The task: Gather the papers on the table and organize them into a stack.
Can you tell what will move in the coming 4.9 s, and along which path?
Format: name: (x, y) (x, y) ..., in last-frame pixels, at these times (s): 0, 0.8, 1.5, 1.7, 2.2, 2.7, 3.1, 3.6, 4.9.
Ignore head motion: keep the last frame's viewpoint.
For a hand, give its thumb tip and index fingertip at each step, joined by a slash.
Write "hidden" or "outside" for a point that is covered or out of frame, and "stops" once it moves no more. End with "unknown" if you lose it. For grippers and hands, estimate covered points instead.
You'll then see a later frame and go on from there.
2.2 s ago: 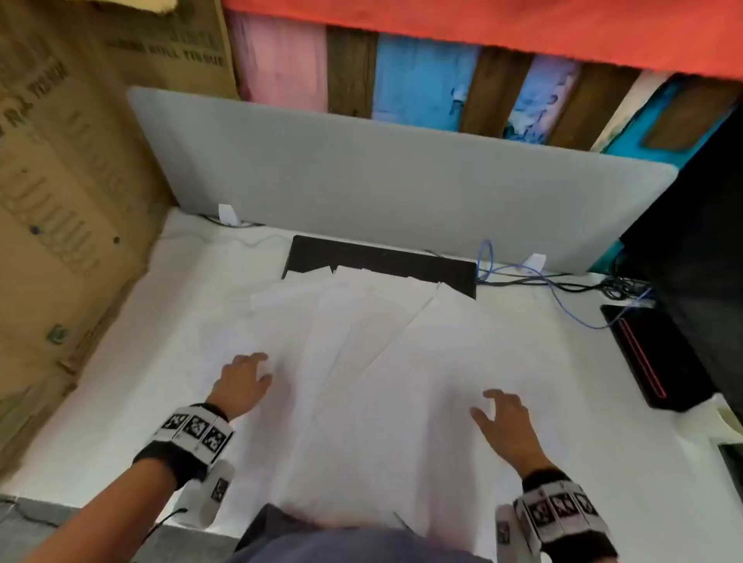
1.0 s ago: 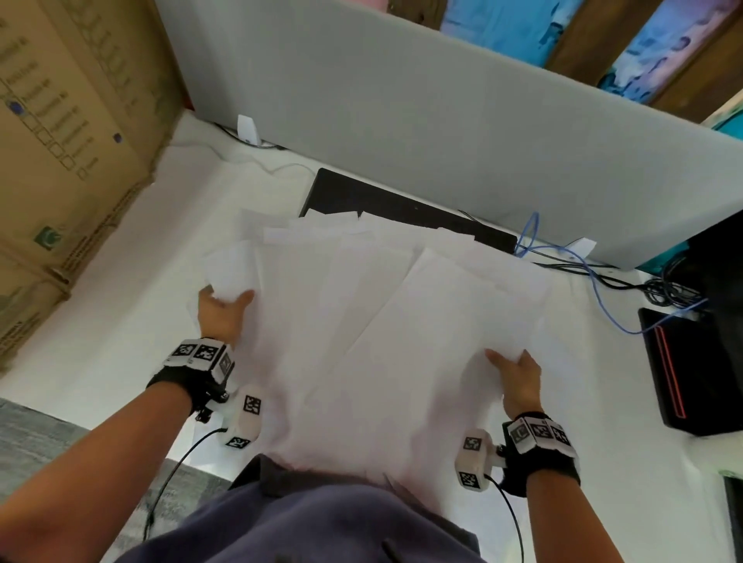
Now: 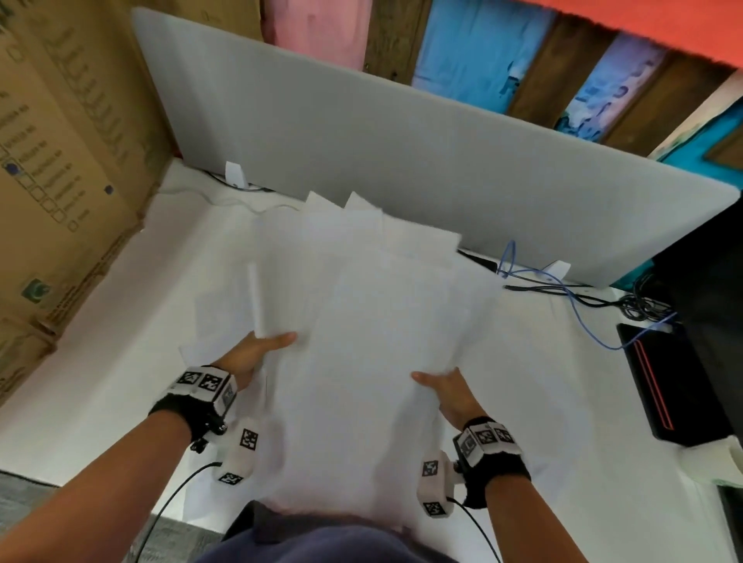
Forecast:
stack of white paper: (360, 354) (347, 344) (366, 330) (370, 359) (371, 249) (384, 303) (375, 349) (404, 268) (426, 253)
left hand: (295, 340)/(299, 330) (287, 338)/(275, 325) (303, 321)/(304, 305) (324, 341)/(303, 336) (299, 274)/(304, 246) (314, 295)/(319, 272) (328, 334)/(330, 311) (340, 301)/(329, 266) (367, 285)/(359, 257)
right hand: (410, 379)/(411, 370) (491, 380)/(521, 382) (485, 339)/(453, 346) (442, 337)/(415, 342) (452, 341)/(457, 341) (472, 320)/(435, 329) (426, 344)/(434, 331) (467, 324)/(475, 310) (464, 312)/(477, 277)

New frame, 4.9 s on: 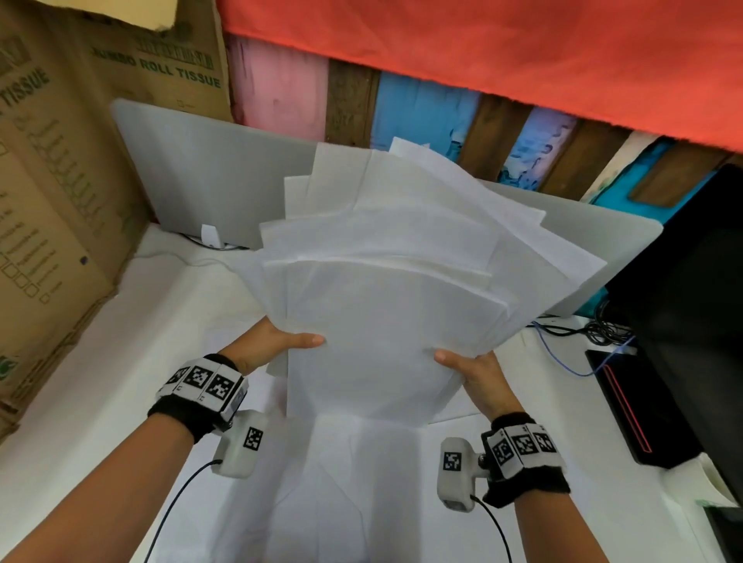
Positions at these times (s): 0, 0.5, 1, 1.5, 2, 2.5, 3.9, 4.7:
stack of white paper: (389, 302) (376, 329) (360, 378) (387, 263) (386, 312) (384, 301) (387, 302) (393, 315)
left hand: (334, 337)/(327, 309) (322, 324)/(315, 307) (303, 377)/(304, 353) (314, 307)/(314, 277) (348, 308)/(337, 267) (336, 285)/(328, 269) (332, 298)/(332, 275) (344, 307)/(336, 284)
right hand: (428, 355)/(440, 319) (421, 347)/(428, 334) (406, 386)/(423, 372) (440, 327)/(452, 309) (426, 309)/(444, 279) (432, 301)/(452, 286) (416, 321)/(430, 306) (426, 338)/(429, 324)

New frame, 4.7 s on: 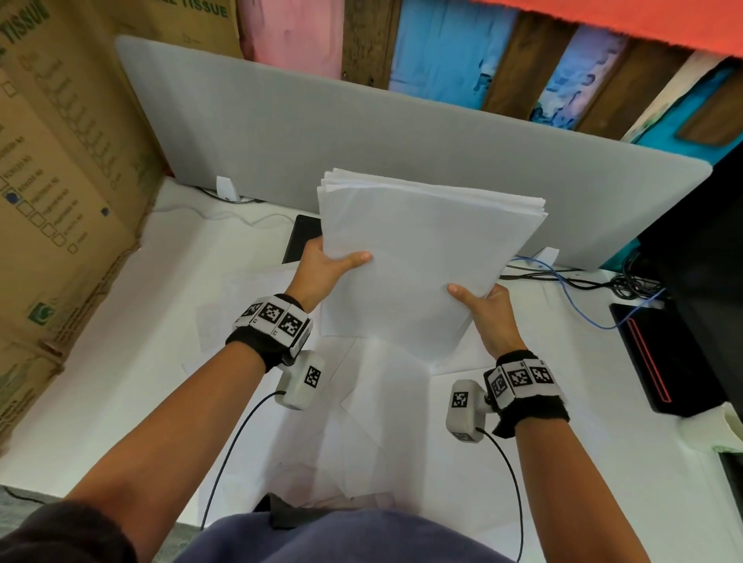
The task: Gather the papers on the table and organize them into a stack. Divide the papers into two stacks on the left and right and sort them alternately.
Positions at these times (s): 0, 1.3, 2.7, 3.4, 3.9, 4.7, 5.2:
stack of white paper: (416, 262) (418, 264) (440, 232) (390, 293) (374, 314) (357, 309) (341, 316)
fanned bunch of white sheets: (503, 406) (503, 406) (503, 406) (503, 406) (503, 406) (486, 385) (469, 355)
left hand: (366, 253)/(358, 230) (351, 160)/(354, 169) (369, 273)/(375, 261) (348, 318)/(348, 306) (332, 334)/(334, 329) (318, 331)/(318, 331) (304, 337)/(303, 339)
right hand: (449, 286)/(452, 272) (526, 215)/(505, 208) (468, 278)/(473, 265) (505, 363)/(511, 353) (523, 426)/(564, 439) (537, 380)/(550, 375) (462, 373)/(472, 368)

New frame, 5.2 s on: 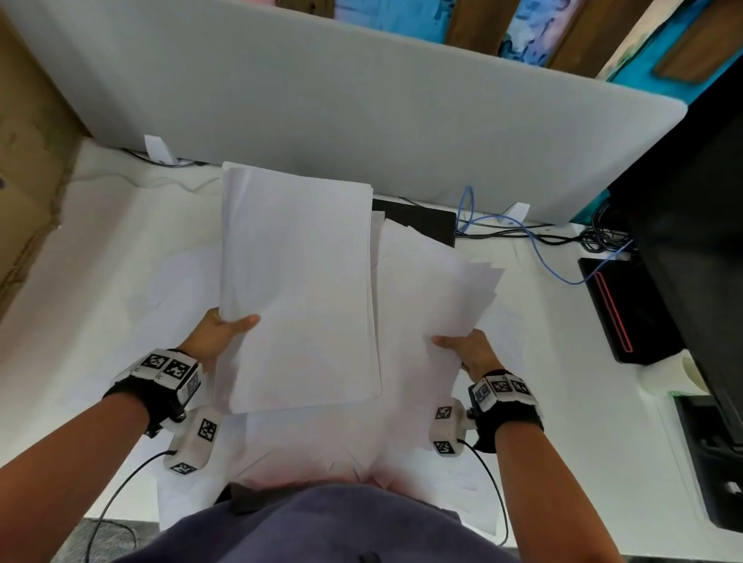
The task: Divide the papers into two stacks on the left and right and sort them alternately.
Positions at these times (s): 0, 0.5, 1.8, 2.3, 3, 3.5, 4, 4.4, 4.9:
stack of white paper: (300, 290) (290, 276) (281, 269) (285, 263) (289, 342) (362, 219) (367, 240) (363, 211) (360, 213)
fanned bunch of white sheets: (430, 331) (434, 302) (496, 251) (616, 124) (360, 216) (388, 172) (384, 204) (379, 180) (346, 168)
left hand: (259, 316)/(259, 317) (252, 307)/(252, 301) (243, 300)/(242, 299) (248, 290)/(246, 286) (244, 301)/(236, 273) (299, 223)/(303, 226) (298, 274)/(295, 258) (298, 250)/(281, 253) (289, 244)/(295, 238)
right hand: (431, 340)/(441, 333) (470, 314)/(481, 308) (552, 268)/(558, 265) (648, 218)/(678, 222) (427, 266)/(429, 249) (439, 244)/(451, 234) (427, 283)/(434, 266) (432, 263)/(447, 236) (439, 246)/(452, 207)

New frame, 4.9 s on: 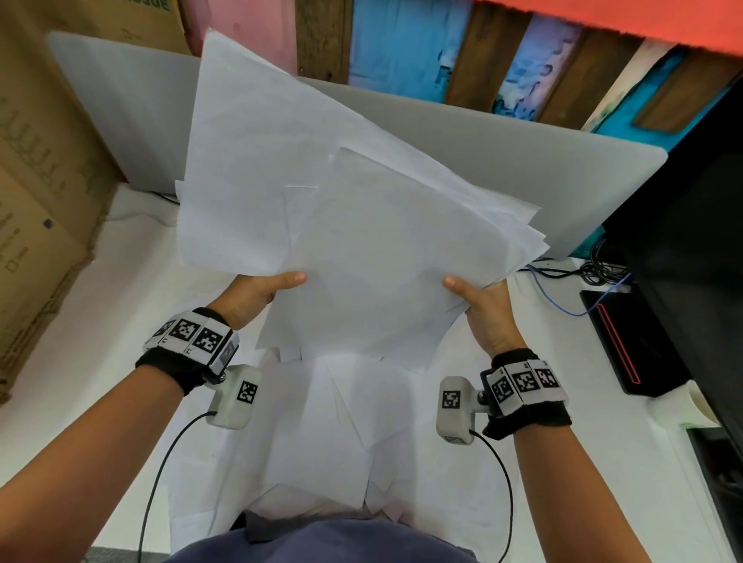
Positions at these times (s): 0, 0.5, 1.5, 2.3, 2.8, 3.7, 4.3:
stack of white paper: (371, 250) (363, 246) (368, 250) (372, 262) (375, 266) (376, 272) (427, 272)
fanned bunch of white sheets: (366, 215) (345, 211) hidden hidden hidden hidden hidden
loose bunch of white sheets: (273, 395) (273, 395) (273, 395) (273, 395) (273, 395) (273, 395) (233, 373)
left hand: (307, 277)/(311, 272) (298, 255)/(293, 244) (325, 235)/(309, 207) (277, 156)/(290, 161) (291, 159)/(285, 158) (324, 274)/(318, 252) (216, 368)/(167, 349)
right hand: (444, 278)/(455, 244) (485, 249)/(494, 239) (407, 285)/(421, 261) (453, 195)/(451, 189) (464, 199)/(463, 185) (401, 292)/(414, 267) (448, 288)/(458, 274)

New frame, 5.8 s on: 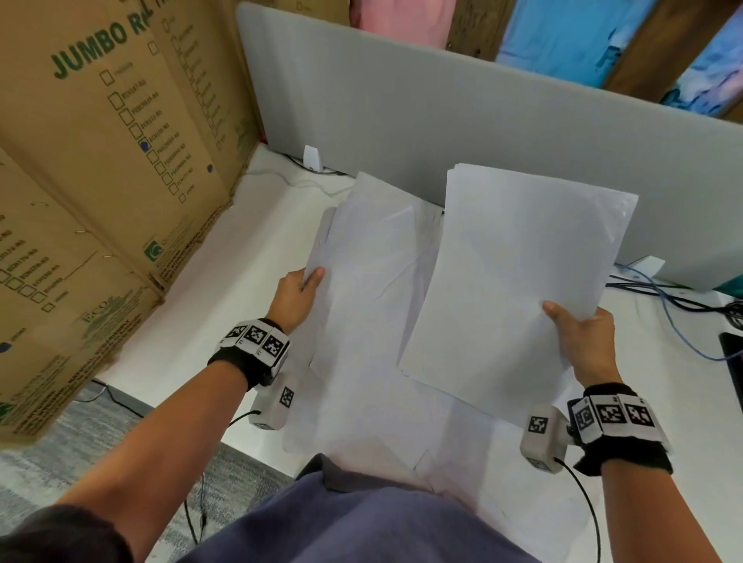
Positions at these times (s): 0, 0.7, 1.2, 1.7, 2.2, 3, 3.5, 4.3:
stack of white paper: (517, 290) (519, 287) (521, 289) (528, 298) (511, 330) (513, 315) (510, 318) (498, 320)
loose bunch of white sheets: (369, 302) (360, 320) (373, 321) (384, 290) (363, 255) (391, 259) (377, 146) (370, 243)
left hand: (321, 269)/(317, 289) (319, 310)/(293, 285) (326, 309)/(318, 298) (320, 270)/(325, 264) (284, 211)/(288, 226) (319, 209)/(322, 226) (277, 123)/(286, 153) (319, 210)/(318, 226)
right hand: (546, 300)/(556, 297) (547, 302)/(555, 301) (546, 306)/(555, 302) (555, 311)/(566, 313) (553, 335)/(567, 336) (558, 313)/(569, 317) (554, 320)/(564, 321) (544, 319)/(557, 322)

